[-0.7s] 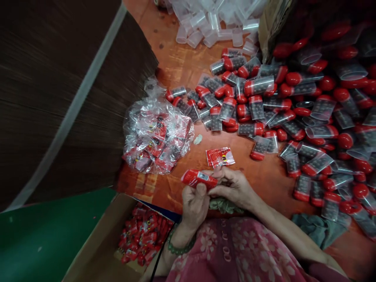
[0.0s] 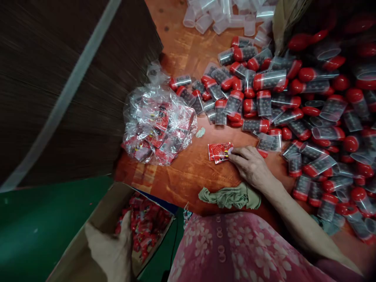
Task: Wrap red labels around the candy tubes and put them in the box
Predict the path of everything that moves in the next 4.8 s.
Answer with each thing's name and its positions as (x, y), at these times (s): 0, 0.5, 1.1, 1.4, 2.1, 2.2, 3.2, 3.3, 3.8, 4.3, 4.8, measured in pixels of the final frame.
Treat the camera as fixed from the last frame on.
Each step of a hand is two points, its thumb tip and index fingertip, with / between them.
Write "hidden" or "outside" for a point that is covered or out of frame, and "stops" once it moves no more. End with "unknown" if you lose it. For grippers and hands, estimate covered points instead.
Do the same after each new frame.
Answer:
red-capped candy tube: hidden hidden hidden hidden hidden hidden (271, 185) (271, 185) (274, 190) (268, 198) (262, 183)
red label sleeve: (220, 151) (228, 146) (221, 149) (221, 148) (223, 150) (223, 149) (237, 183) (237, 184) (238, 189) (239, 193) (237, 181)
bunch of red-capped candy tubes: (191, 96) (191, 96) (200, 105) (224, 124) (256, 148) (256, 149) hidden hidden hidden hidden hidden
right hand: (233, 161)/(227, 157) (234, 158)/(227, 159) (181, 101)/(174, 82) (209, 116)/(204, 102) (243, 138)/(245, 135) (246, 139)/(247, 136) (261, 194)/(255, 177) (260, 194)/(253, 177) (263, 200)/(251, 185) (259, 209)/(249, 205) (255, 190)/(247, 182)

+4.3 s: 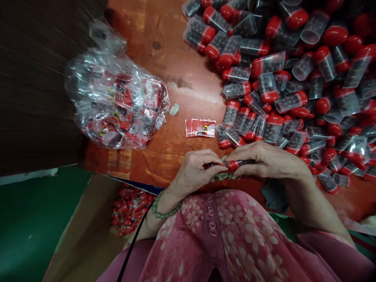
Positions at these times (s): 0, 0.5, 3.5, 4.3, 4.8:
red-capped candy tube: (241, 164) (235, 151) (198, 148) (199, 145) (196, 141)
red label sleeve: (215, 164) (211, 153) (172, 134) (176, 133) (175, 124)
left hand: (228, 169)/(226, 167) (216, 159)/(217, 142) (190, 145)/(199, 139) (196, 147)/(199, 141) (184, 136)/(191, 142)
right hand: (232, 176)/(224, 174) (227, 159)/(221, 153) (198, 156)/(197, 150) (198, 152)/(190, 145) (198, 146)/(193, 144)

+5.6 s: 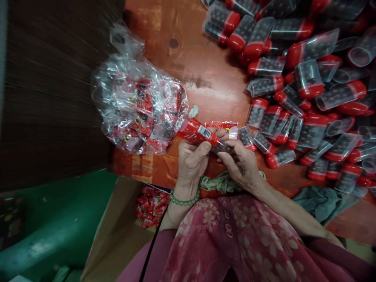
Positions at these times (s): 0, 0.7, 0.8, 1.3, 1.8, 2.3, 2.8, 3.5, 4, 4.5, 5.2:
red-capped candy tube: (220, 146) (219, 142) (220, 141) (219, 143) (222, 138) (221, 142) (206, 168) hidden hidden hidden hidden
red label sleeve: (197, 132) (196, 126) (196, 127) (198, 129) (202, 130) (209, 139) (206, 168) hidden hidden hidden hidden
red-capped candy tube: hidden hidden hidden hidden hidden hidden hidden hidden hidden (256, 144) (249, 133)
left hand: (214, 141)/(214, 137) (206, 138)/(212, 134) (209, 138)/(210, 133) (213, 139)/(219, 139) (220, 140)/(219, 134) (222, 145)/(234, 144) (217, 177)/(228, 171) (196, 169)/(191, 152) (215, 138)/(220, 137) (221, 139)/(223, 136) (226, 146)/(224, 150)
right hand: (219, 155)/(218, 150) (220, 146)/(218, 142) (219, 146)/(217, 140) (221, 147)/(217, 149) (218, 147)/(214, 142) (220, 155)/(230, 145) (218, 203)/(220, 167) (232, 140)/(226, 138) (248, 152)/(243, 145) (257, 150)/(254, 140) (248, 140)/(252, 127)

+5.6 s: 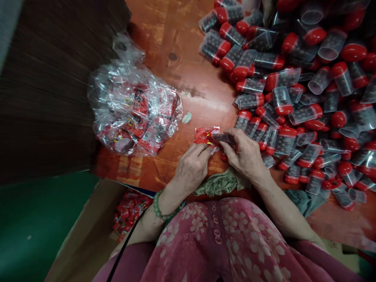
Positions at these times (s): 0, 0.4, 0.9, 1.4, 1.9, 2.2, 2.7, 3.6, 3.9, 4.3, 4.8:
red-capped candy tube: (223, 139) (241, 147) (231, 161) (225, 164) (222, 160) (218, 163) (214, 165) (205, 155) (206, 153) (201, 150) (197, 148)
red label sleeve: (206, 143) (202, 158) (205, 166) (206, 170) (202, 165) (200, 168) (201, 168) (179, 142) (180, 140) (179, 134) (179, 128)
left hand: (212, 153)/(215, 150) (213, 157)/(210, 158) (217, 166)/(213, 165) (218, 170)/(217, 169) (217, 171)/(214, 160) (215, 172)/(213, 168) (217, 171)/(208, 169) (191, 150)/(197, 147) (191, 151)/(196, 148) (184, 146)/(195, 149) (162, 152)/(179, 134)
right hand: (222, 143)/(220, 136) (241, 152)/(251, 143) (236, 168)/(233, 159) (230, 169)/(220, 160) (225, 164)/(221, 156) (221, 168)/(218, 162) (217, 169)/(213, 164) (202, 162)/(201, 158) (203, 160)/(201, 155) (200, 156)/(199, 154) (197, 154)/(195, 151)

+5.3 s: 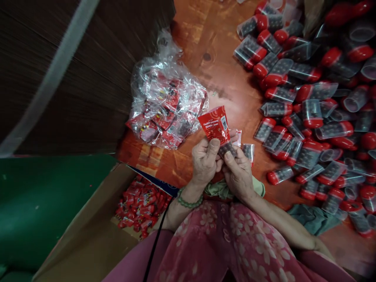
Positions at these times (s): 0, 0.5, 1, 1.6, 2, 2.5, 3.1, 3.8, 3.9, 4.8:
red-capped candy tube: (226, 147) (226, 149) (222, 146) (223, 142) (226, 138) (218, 139) (218, 136) (213, 139) (213, 140) (222, 143)
red label sleeve: (215, 126) (206, 129) (199, 127) (203, 122) (207, 119) (203, 119) (207, 114) (201, 118) (201, 118) (207, 123)
left hand: (216, 138)/(229, 138) (218, 139)/(221, 139) (218, 139)/(219, 137) (222, 133)/(222, 133) (224, 130)/(228, 134) (205, 122)/(222, 124) (206, 130)/(217, 127) (196, 123)/(199, 130) unknown
right hand: (224, 152)/(220, 152) (223, 155)/(222, 148) (218, 153)/(216, 145) (217, 149)/(216, 143) (220, 142)/(219, 144) (219, 142)/(216, 148) (216, 141)/(214, 146) (211, 144)/(211, 151) (211, 145)/(211, 151) (217, 146)/(218, 149)

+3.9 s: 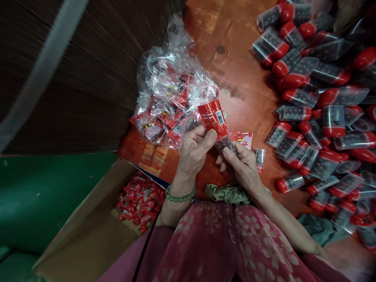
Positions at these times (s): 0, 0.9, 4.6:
red-capped candy tube: (224, 143) (233, 147) (220, 148)
red label sleeve: (215, 120) (221, 126) hidden

